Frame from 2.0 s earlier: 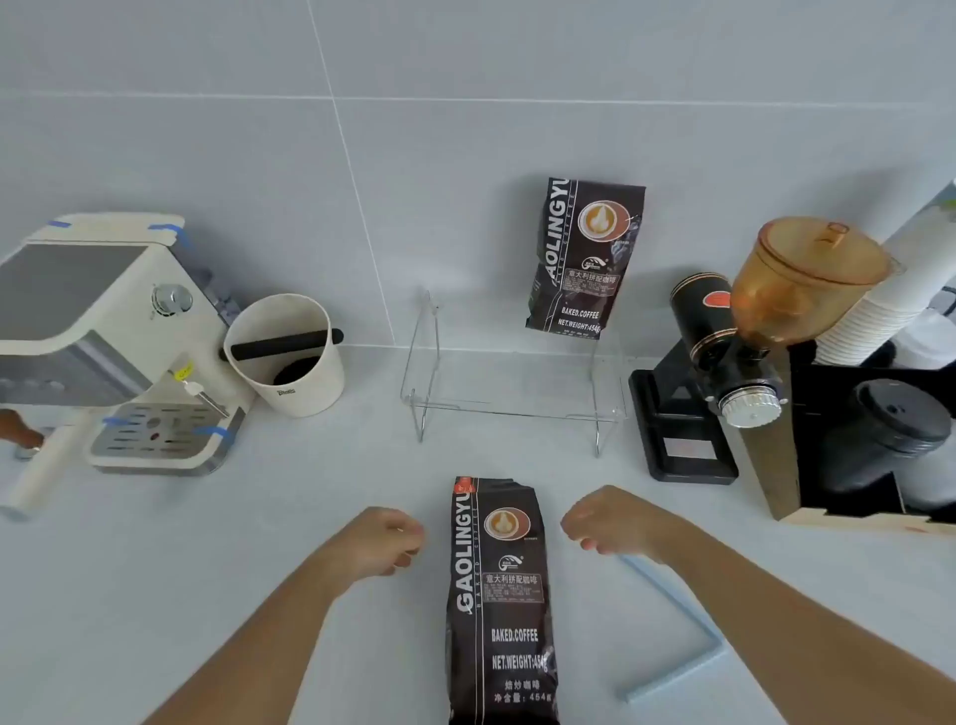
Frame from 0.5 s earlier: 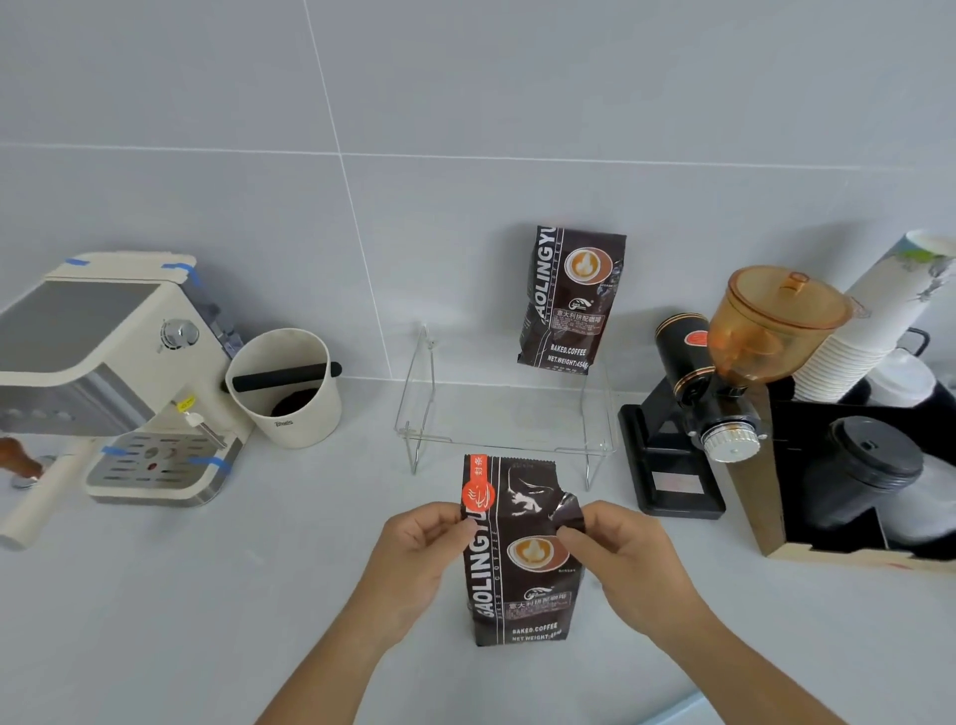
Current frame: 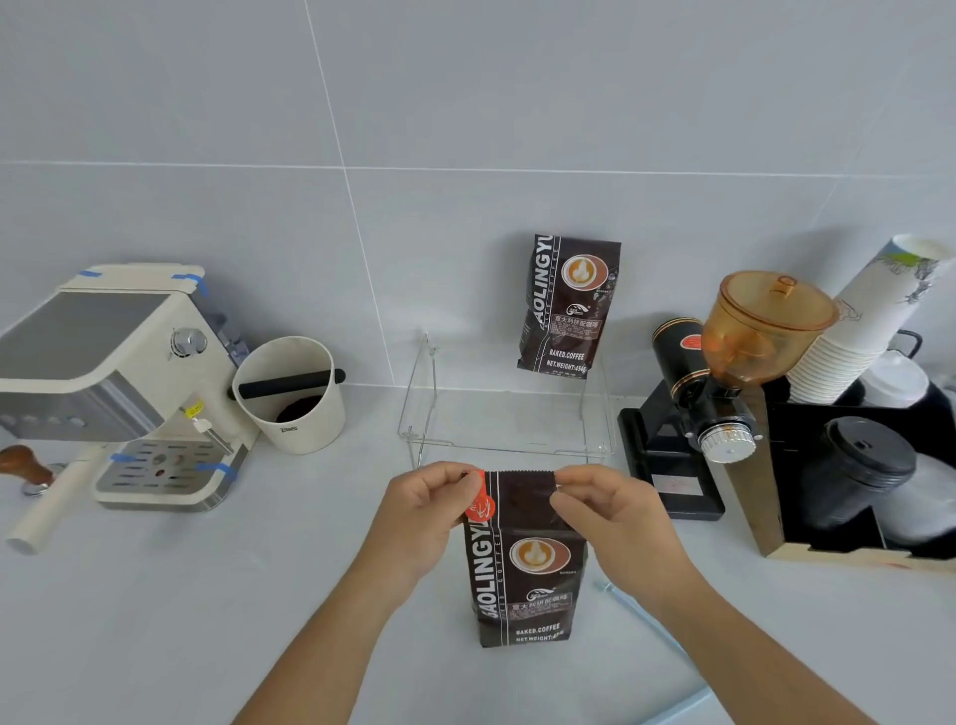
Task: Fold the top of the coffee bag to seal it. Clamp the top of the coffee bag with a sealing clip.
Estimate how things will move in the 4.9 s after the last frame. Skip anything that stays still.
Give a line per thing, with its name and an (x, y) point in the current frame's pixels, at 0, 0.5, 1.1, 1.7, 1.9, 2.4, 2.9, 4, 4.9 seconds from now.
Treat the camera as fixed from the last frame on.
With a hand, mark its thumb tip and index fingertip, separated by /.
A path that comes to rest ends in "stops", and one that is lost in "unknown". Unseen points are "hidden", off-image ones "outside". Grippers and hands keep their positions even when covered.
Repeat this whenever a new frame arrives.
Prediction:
dark brown coffee bag: (524, 561) (524, 565) (526, 576) (528, 581) (527, 586) (530, 590) (536, 588) (536, 587) (528, 595)
light blue sealing clip: (672, 646) (672, 646) (672, 646) (672, 646) (672, 646) (672, 646) (694, 663) (728, 581) (551, 559)
left hand: (477, 481)/(492, 481) (491, 509)/(494, 474) (491, 521)/(496, 523) (495, 547)/(501, 514) (494, 553)/(500, 523) (487, 550)/(503, 542) (485, 553)/(494, 549) (480, 540)/(498, 531) (476, 544)/(486, 530)
right hand: (554, 501)/(550, 483) (550, 502)/(536, 486) (549, 512)/(539, 514) (540, 528)/(530, 517) (545, 554)/(531, 529) (565, 545)/(564, 544) (709, 656)/(702, 647) (736, 582)/(735, 590) (583, 518)/(577, 526)

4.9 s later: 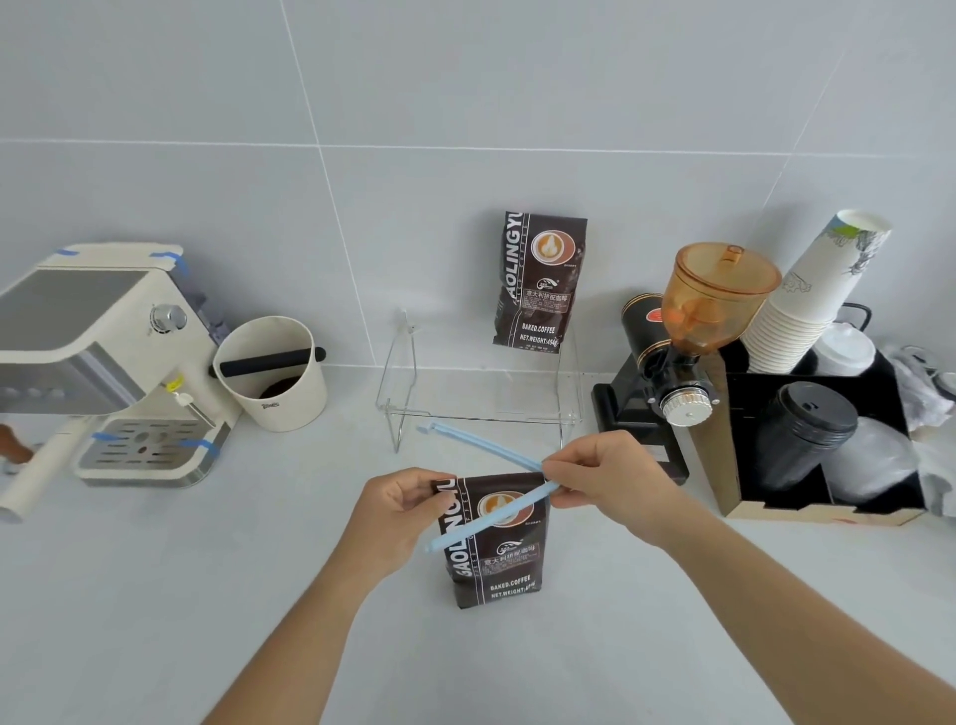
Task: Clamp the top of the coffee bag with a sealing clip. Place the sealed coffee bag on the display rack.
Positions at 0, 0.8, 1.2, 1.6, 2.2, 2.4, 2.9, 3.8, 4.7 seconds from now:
light blue sealing clip: (500, 481) (489, 491) (485, 479) (474, 482) (475, 490) (474, 493) (474, 493) (476, 489) (472, 479)
left hand: (448, 499)/(456, 484) (446, 497)/(455, 483) (434, 479)/(450, 473) (430, 499)/(433, 447) (432, 493)/(435, 487) (428, 499)/(431, 494) (429, 499)/(431, 496) (444, 530)/(447, 500) (476, 564)/(461, 521)
right hand: (546, 470)/(540, 477) (539, 506)/(529, 479) (532, 498)/(528, 482) (534, 500)/(532, 484) (534, 496)/(531, 478) (530, 496)/(529, 476) (530, 496)/(529, 477) (529, 517)/(517, 483) (514, 563)/(509, 502)

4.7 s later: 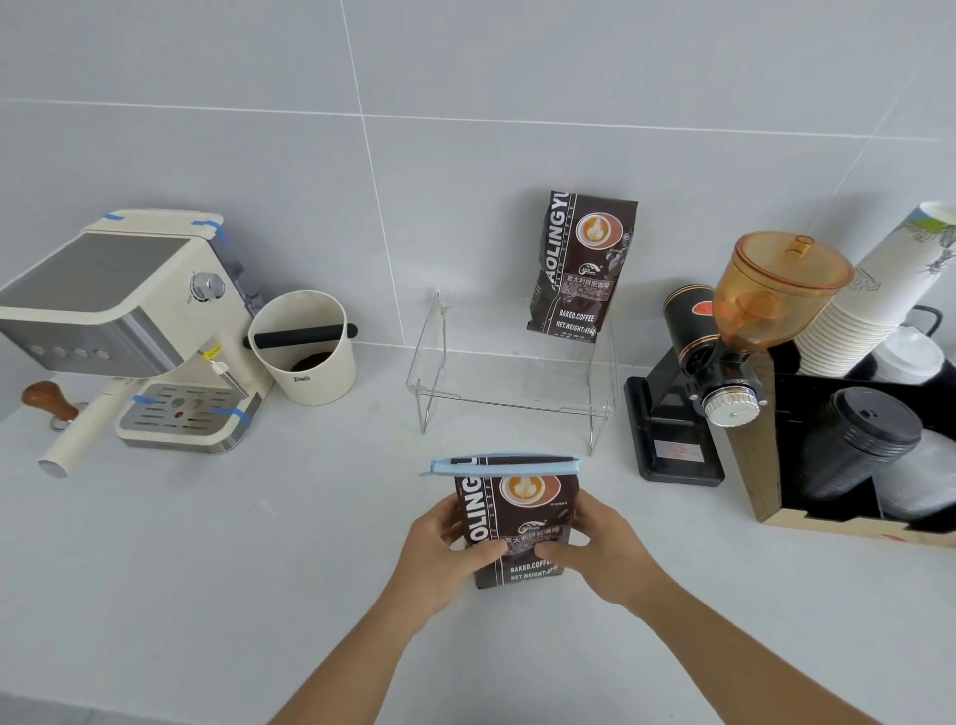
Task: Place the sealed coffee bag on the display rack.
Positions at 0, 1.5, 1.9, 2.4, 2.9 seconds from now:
dark brown coffee bag: (517, 523) (470, 260) stops
light blue sealing clip: (503, 466) (459, 190) (465, 202) (468, 193) (466, 190)
left hand: (502, 552)/(489, 507) (449, 268)/(450, 245) (453, 270)/(454, 248) (454, 284)/(456, 252) (454, 283)/(453, 262)
right hand: (540, 553)/(539, 492) (488, 286)/(487, 253) (486, 283)/(488, 259) (489, 277)/(488, 253) (493, 271)/(482, 247)

